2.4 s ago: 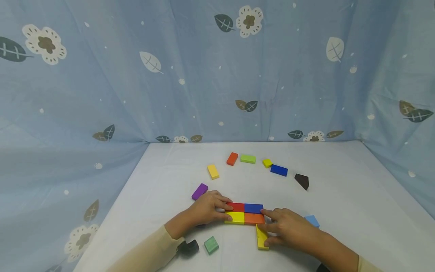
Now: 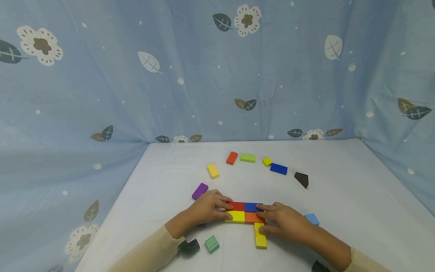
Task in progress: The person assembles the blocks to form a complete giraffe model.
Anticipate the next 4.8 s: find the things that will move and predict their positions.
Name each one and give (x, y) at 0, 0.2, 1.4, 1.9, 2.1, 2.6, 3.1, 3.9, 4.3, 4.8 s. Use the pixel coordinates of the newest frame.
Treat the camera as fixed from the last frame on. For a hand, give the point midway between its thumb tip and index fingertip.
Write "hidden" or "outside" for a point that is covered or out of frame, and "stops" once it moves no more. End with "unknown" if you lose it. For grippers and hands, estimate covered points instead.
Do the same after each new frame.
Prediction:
green square block: (212, 243) (212, 243) (212, 243) (212, 243) (212, 243) (212, 243) (212, 243) (203, 243) (188, 235) (188, 235)
left hand: (232, 215) (232, 215) (232, 215) (232, 215) (232, 215) (228, 201) (204, 202) (207, 251) (197, 230) (204, 224)
right hand: (255, 227) (254, 228) (255, 227) (256, 227) (257, 221) (259, 215) (258, 222) stops

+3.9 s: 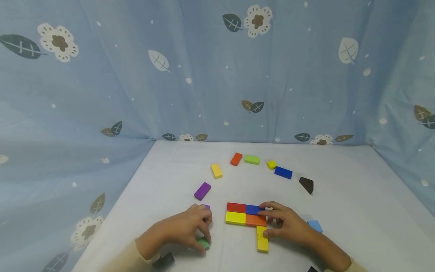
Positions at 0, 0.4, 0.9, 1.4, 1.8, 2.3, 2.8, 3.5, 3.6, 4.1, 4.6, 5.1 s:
light purple rectangular block: (207, 209) (207, 209) (204, 221) (209, 230) (214, 236) (221, 236) (226, 235) stops
green square block: (203, 243) (189, 236) stops
left hand: (206, 252) (198, 230) (205, 225) (208, 238) (214, 245) (218, 242) (223, 240) (226, 240) (227, 239) (228, 235) (235, 217) (235, 220)

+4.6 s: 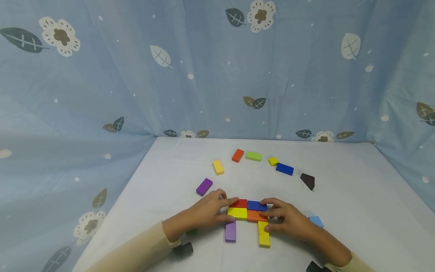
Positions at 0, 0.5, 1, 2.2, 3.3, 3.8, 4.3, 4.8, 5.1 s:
left hand: (236, 213) (237, 215) (236, 212) (238, 211) (238, 212) (234, 223) stops

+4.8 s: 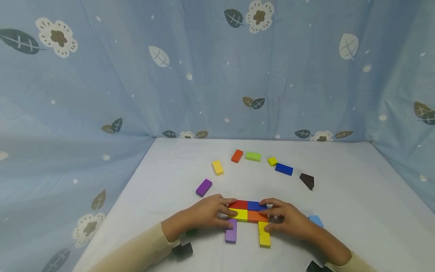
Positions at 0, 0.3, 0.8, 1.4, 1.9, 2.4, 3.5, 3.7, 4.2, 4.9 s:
light blue square block: (316, 221) (316, 221) (316, 221) (316, 221) (316, 221) (316, 221) (305, 229) (301, 232) (290, 244) (276, 253)
right hand: (260, 223) (259, 224) (259, 224) (259, 223) (265, 216) (299, 210) (304, 232) (299, 236) (288, 249) (274, 260)

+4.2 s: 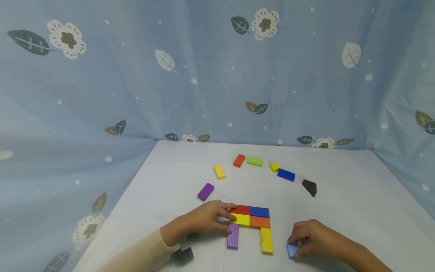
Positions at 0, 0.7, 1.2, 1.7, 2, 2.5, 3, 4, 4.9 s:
light blue square block: (293, 250) (278, 260) (271, 260) stops
right hand: (290, 255) (277, 267) (271, 267) (261, 264) (261, 265) (261, 264) (262, 265) (265, 259) (265, 235)

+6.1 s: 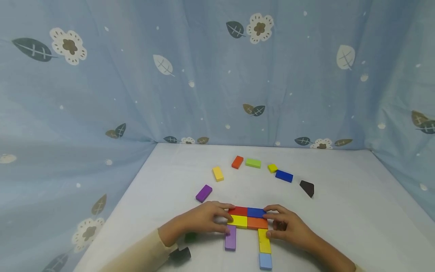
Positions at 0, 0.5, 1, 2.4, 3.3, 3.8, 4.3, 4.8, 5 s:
green square block: (190, 236) (190, 236) (190, 235) (204, 246) (216, 255) (221, 255) (226, 256) stops
left hand: (231, 230) (205, 217) (189, 236) (202, 247) (222, 251) (228, 253) (231, 255) (233, 249) (228, 244)

